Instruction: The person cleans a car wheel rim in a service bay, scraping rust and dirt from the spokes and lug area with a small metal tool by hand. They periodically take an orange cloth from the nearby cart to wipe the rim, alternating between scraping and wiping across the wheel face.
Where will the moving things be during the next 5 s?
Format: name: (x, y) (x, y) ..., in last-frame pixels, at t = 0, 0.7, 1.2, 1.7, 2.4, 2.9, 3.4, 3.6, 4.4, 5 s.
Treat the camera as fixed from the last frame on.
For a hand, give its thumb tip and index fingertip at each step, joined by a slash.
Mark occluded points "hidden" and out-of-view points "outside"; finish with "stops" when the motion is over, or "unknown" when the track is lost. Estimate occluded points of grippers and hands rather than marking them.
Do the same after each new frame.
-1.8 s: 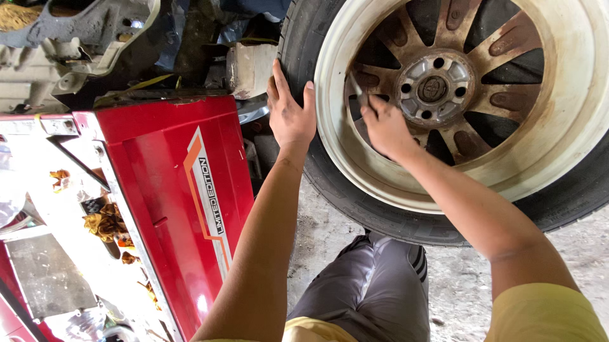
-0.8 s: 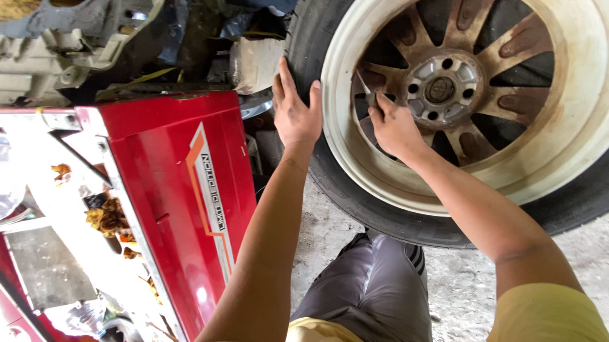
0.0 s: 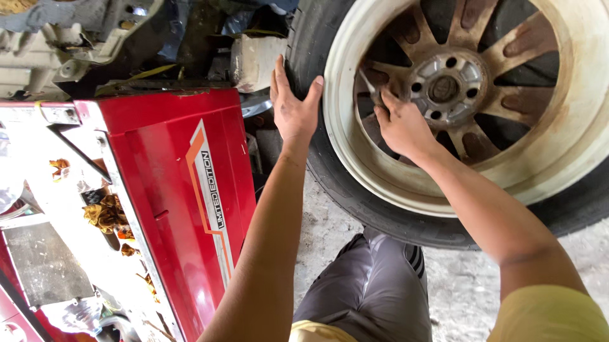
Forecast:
small metal tool with dark handle: (374, 93) (372, 97) (374, 89) (373, 96) (374, 89) (375, 87) (379, 79) (375, 87) (390, 91) (394, 114)
left hand: (321, 80)/(277, 55) (319, 79)/(276, 55) (319, 79)/(279, 56) (319, 78)/(278, 54) (318, 79)/(277, 55) (319, 79)/(278, 56) (320, 79)/(277, 55) (320, 80)/(277, 56) (325, 78)/(281, 53) (211, 171)/(210, 149)
right hand: (378, 109)/(383, 90) (379, 113)/(380, 97) (379, 109)/(384, 90) (377, 108)/(381, 90) (378, 105)/(383, 86) (378, 104)/(383, 85) (381, 97)/(388, 76) (380, 100)/(385, 80) (389, 107)/(398, 86) (404, 140)/(410, 114)

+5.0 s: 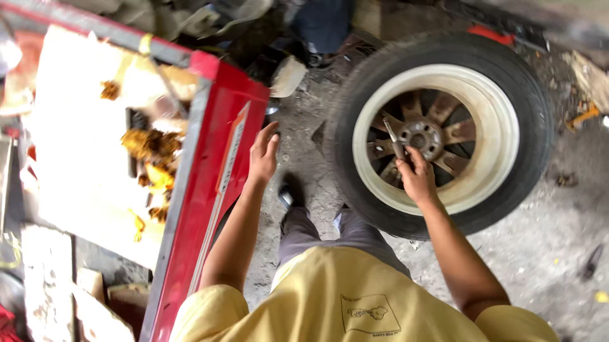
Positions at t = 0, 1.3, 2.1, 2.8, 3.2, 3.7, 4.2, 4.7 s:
small metal tool with dark handle: (396, 143) (165, 149) stops
stained orange cloth: (160, 177) (160, 177) (162, 177) (146, 169) (149, 154) (199, 139) (285, 137) (408, 171)
left hand: (276, 136)/(276, 122) (103, 213)/(107, 201) (100, 229)/(105, 215) (103, 233)/(108, 218) (102, 227)/(107, 211) (126, 190)/(134, 172) (180, 152)/(191, 135) (276, 153)/(287, 138)
right hand: (399, 159)/(404, 146) (182, 146)/(175, 135) (172, 187)/(170, 176) (148, 169)/(153, 168) (152, 140)/(145, 142) (212, 124)/(204, 122) (301, 141)/(296, 132) (427, 173)/(427, 164)

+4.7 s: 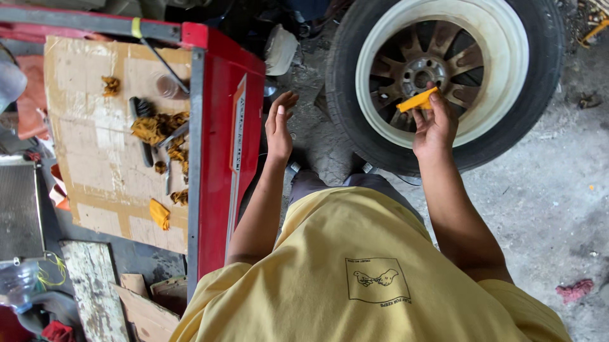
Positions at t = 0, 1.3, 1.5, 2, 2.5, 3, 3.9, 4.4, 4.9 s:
stained orange cloth: (417, 100) (390, 44) (387, 44) (377, 56) (371, 68) (412, 61) (425, 67) stops
left hand: (281, 106)/(289, 92) (350, 34)/(339, 13) (347, 38)/(334, 18) stops
right hand: (437, 96)/(435, 89) (386, 52)/(389, 36) (381, 57)/(385, 39) (372, 72)/(371, 55) (367, 82)/(363, 70) (416, 63)/(410, 59) (427, 72)/(422, 71) (424, 64)/(423, 65) (428, 63)/(421, 69)

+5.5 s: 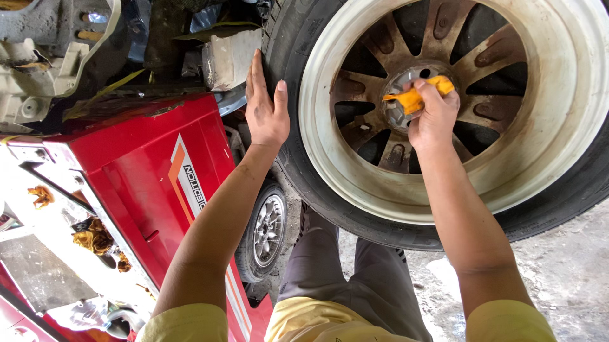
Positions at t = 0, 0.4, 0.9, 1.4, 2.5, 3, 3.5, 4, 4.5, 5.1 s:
stained orange cloth: (417, 95) (402, 93) (347, 71) (338, 72) (390, 100) (400, 100) (390, 94) (402, 102) (401, 109) (398, 110)
right hand: (421, 79)/(425, 77) (402, 84)/(399, 82) (350, 86)/(346, 77) (340, 87)/(335, 82) (401, 95)/(395, 82) (410, 99)/(406, 89) (400, 109)/(398, 88) (422, 98)/(415, 87) (414, 97)/(412, 94) (397, 101)/(403, 96)

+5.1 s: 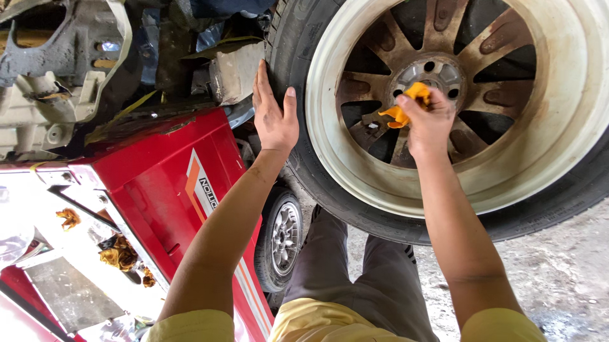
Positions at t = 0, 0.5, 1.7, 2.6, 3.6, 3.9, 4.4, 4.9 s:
stained orange cloth: (405, 105) (364, 76) (337, 96) (390, 98) (338, 95) (342, 87) (352, 61) (342, 90)
right hand: (403, 96)/(409, 91) (366, 85)/(364, 75) (345, 112)/(336, 98) (402, 84)/(390, 80) (339, 111)/(334, 97) (348, 94)/(344, 78) (353, 76)/(349, 63) (347, 104)/(339, 91)

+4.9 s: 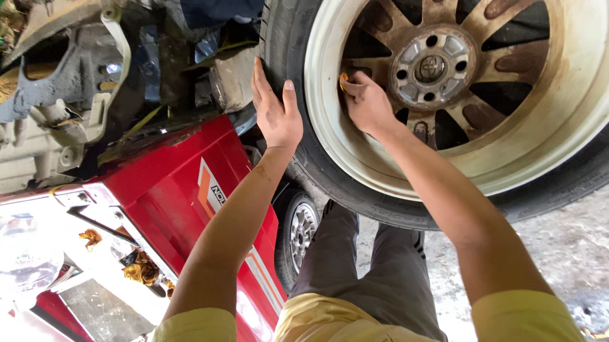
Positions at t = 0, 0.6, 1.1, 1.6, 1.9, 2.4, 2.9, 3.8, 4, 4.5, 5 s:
small metal tool with dark handle: hidden hidden hidden (158, 279) (158, 279) (158, 279) (157, 278) (110, 284) (107, 255) (106, 250) (105, 239)
stained orange cloth: (344, 81) (344, 84) (455, 132) (482, 162) (361, 211) (196, 272) (177, 302) stops
left hand: (288, 80)/(255, 58) (289, 78)/(255, 53) (285, 94)/(255, 64) (228, 216)/(237, 187) (196, 273)/(201, 242) (147, 330)/(147, 305) (150, 335)/(151, 316) (147, 322)/(150, 302) (142, 317)/(145, 298) (135, 316)/(139, 295) (131, 323)/(134, 302)
right hand: (350, 94)/(340, 82) (352, 90)/(343, 80) (456, 126)/(453, 116) (499, 165)/(498, 141) (383, 210)/(361, 192) (209, 257)/(197, 247) (165, 270)/(156, 257) (133, 272)/(117, 265) (130, 244)/(114, 234) (116, 238)/(91, 226) (114, 230)/(107, 220)

